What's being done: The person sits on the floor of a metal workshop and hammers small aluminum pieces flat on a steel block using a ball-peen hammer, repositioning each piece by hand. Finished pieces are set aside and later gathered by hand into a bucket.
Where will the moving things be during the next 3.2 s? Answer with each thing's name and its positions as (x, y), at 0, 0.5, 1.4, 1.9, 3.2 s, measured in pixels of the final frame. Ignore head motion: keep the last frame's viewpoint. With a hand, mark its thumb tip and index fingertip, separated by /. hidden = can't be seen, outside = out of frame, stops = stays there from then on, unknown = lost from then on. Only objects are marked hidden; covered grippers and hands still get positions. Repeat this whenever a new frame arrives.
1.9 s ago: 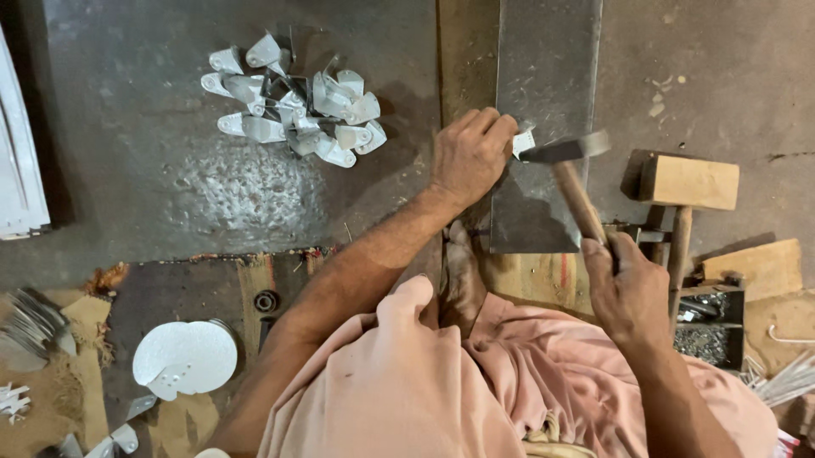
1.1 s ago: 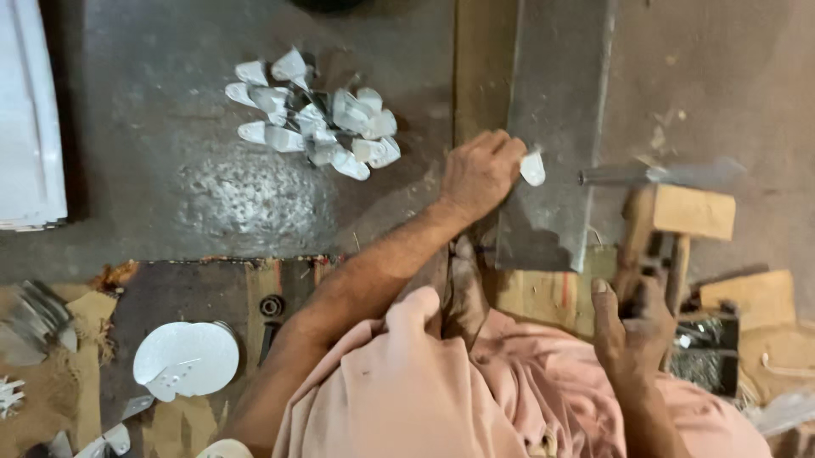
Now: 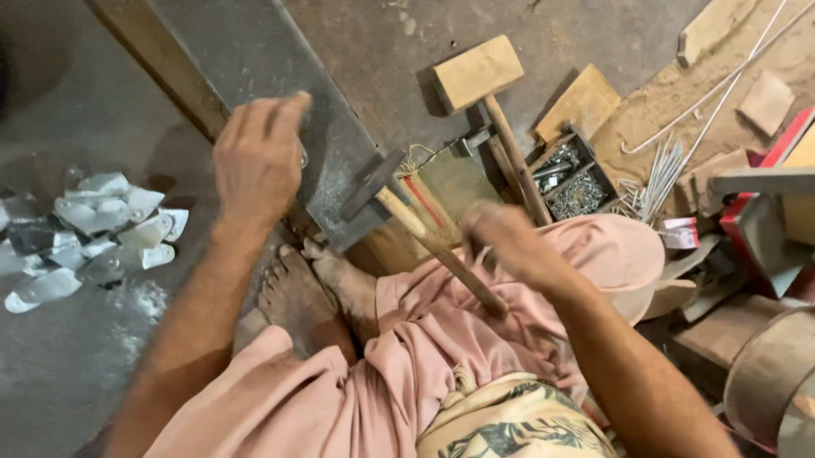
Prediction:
aluminum corner bracket: (302, 155) (219, 160) (254, 136) (277, 133) (273, 133)
left hand: (295, 138)/(299, 103) (236, 170)/(230, 164) (249, 145)/(236, 150) (267, 139)/(251, 140) (261, 145)/(243, 135)
right hand: (471, 227)/(467, 251) (435, 212)/(422, 212) (355, 138)/(368, 130) (454, 227)/(454, 219) (575, 194)/(588, 166)

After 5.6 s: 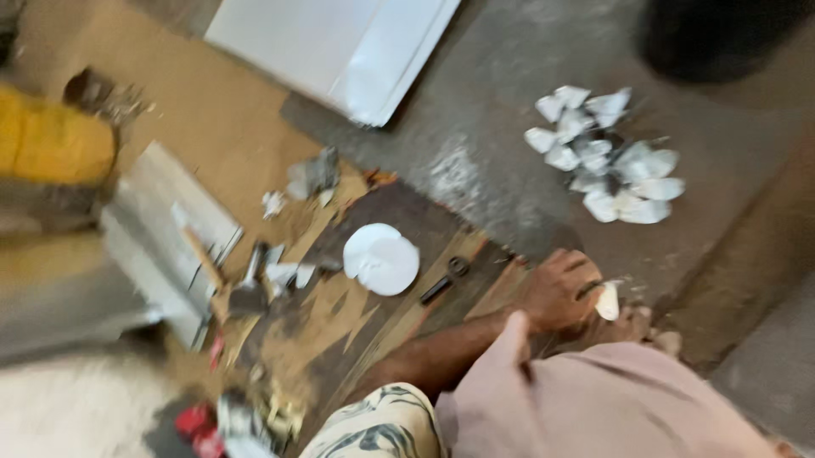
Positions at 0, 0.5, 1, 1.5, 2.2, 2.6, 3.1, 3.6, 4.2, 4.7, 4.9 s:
black bucket: (719, 33) (719, 33) (719, 33) (719, 33) (719, 33) (719, 33) (751, 53) (720, 216) (745, 217) stops
aluminum corner bracket: (607, 299) (471, 300) (447, 313) (455, 259) (470, 159) (534, 140) (553, 170) (514, 209) (722, 202) hidden hidden
aluminum corner bracket: hidden hidden hidden hidden hidden hidden hidden (572, 293) (603, 268) (613, 299) (607, 306)
aluminum corner bracket: hidden hidden hidden hidden hidden hidden hidden hidden (576, 247) (597, 269) (594, 269)
left hand: (599, 290)/(596, 279) (468, 287)/(467, 277) (441, 307)/(444, 296) (342, 279)/(341, 278) (470, 154)/(462, 149) (526, 145)/(525, 130) (546, 159)/(546, 149) (516, 210)/(520, 202) (664, 187)/(659, 142) (572, 263)/(574, 243) (574, 258)/(579, 253)

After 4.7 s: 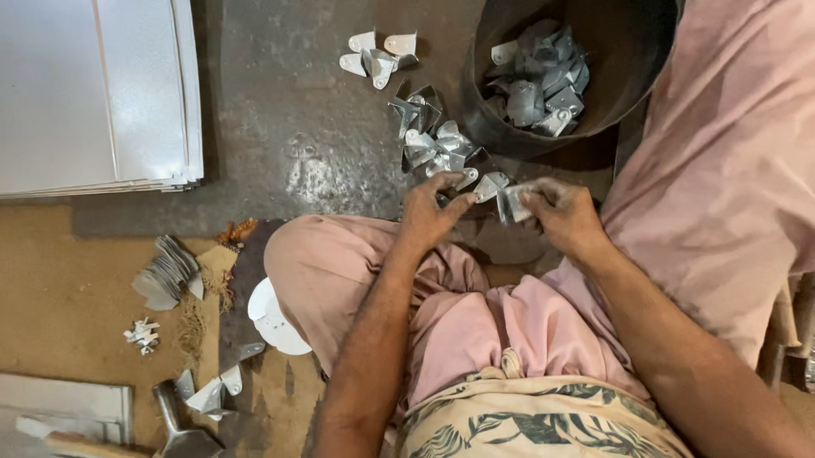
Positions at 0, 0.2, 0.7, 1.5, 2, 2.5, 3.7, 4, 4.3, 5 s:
aluminum corner bracket: (518, 202) (519, 212) (547, 96) hidden hidden hidden hidden hidden hidden hidden
aluminum corner bracket: (490, 186) (487, 188) (487, 188) (575, 145) hidden hidden hidden hidden hidden hidden
aluminum corner bracket: hidden hidden hidden (441, 171) (406, 167) (446, 179) hidden hidden hidden hidden
aluminum corner bracket: hidden hidden hidden hidden hidden hidden (452, 189) (538, 215) (619, 68) (561, 74)
aluminum corner bracket: hidden hidden hidden hidden hidden hidden hidden hidden (401, 115) (395, 134)
left hand: (468, 195)/(458, 176) (466, 189)/(467, 182) (427, 180)/(431, 168) (413, 161)/(394, 138) (393, 174)/(390, 162) (439, 197)/(438, 178) (436, 173)/(428, 167) (497, 227)/(494, 171) (406, 124)/(382, 97) (380, 138)/(375, 126)
right hand: (523, 197)/(523, 194) (529, 210)/(524, 209) (588, 127)/(598, 113) (549, 155)/(563, 134) (502, 185)/(502, 163) (454, 180)/(451, 160) (542, 150)/(531, 138) (545, 158)/(511, 177) (583, 33)/(582, 36) (633, 155)/(623, 147)

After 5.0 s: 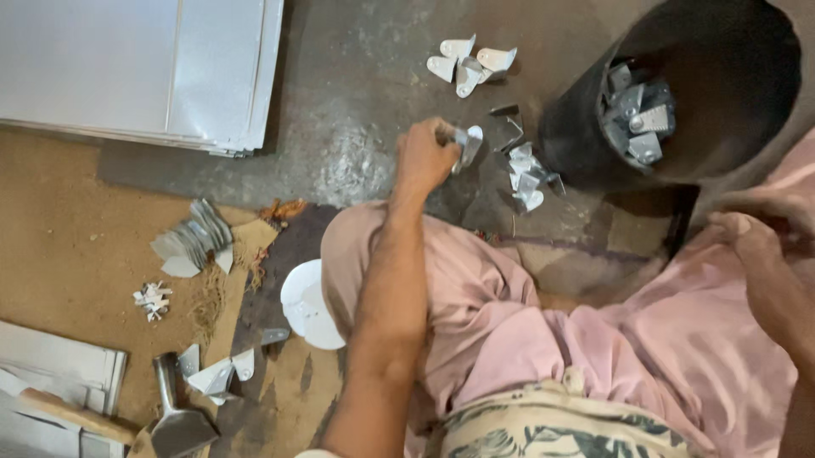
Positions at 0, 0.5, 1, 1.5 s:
aluminum corner bracket: (466, 144) (467, 132) (424, 132) (424, 132)
aluminum corner bracket: (523, 162) (523, 162) (503, 165) (513, 129)
left hand: (454, 144)/(451, 132) (448, 145)/(446, 143) (495, 182)/(491, 147) (491, 156)/(491, 115)
right hand: (737, 212)/(724, 203) (550, 184)/(542, 184) (512, 171)/(512, 153) (524, 107)/(521, 92)

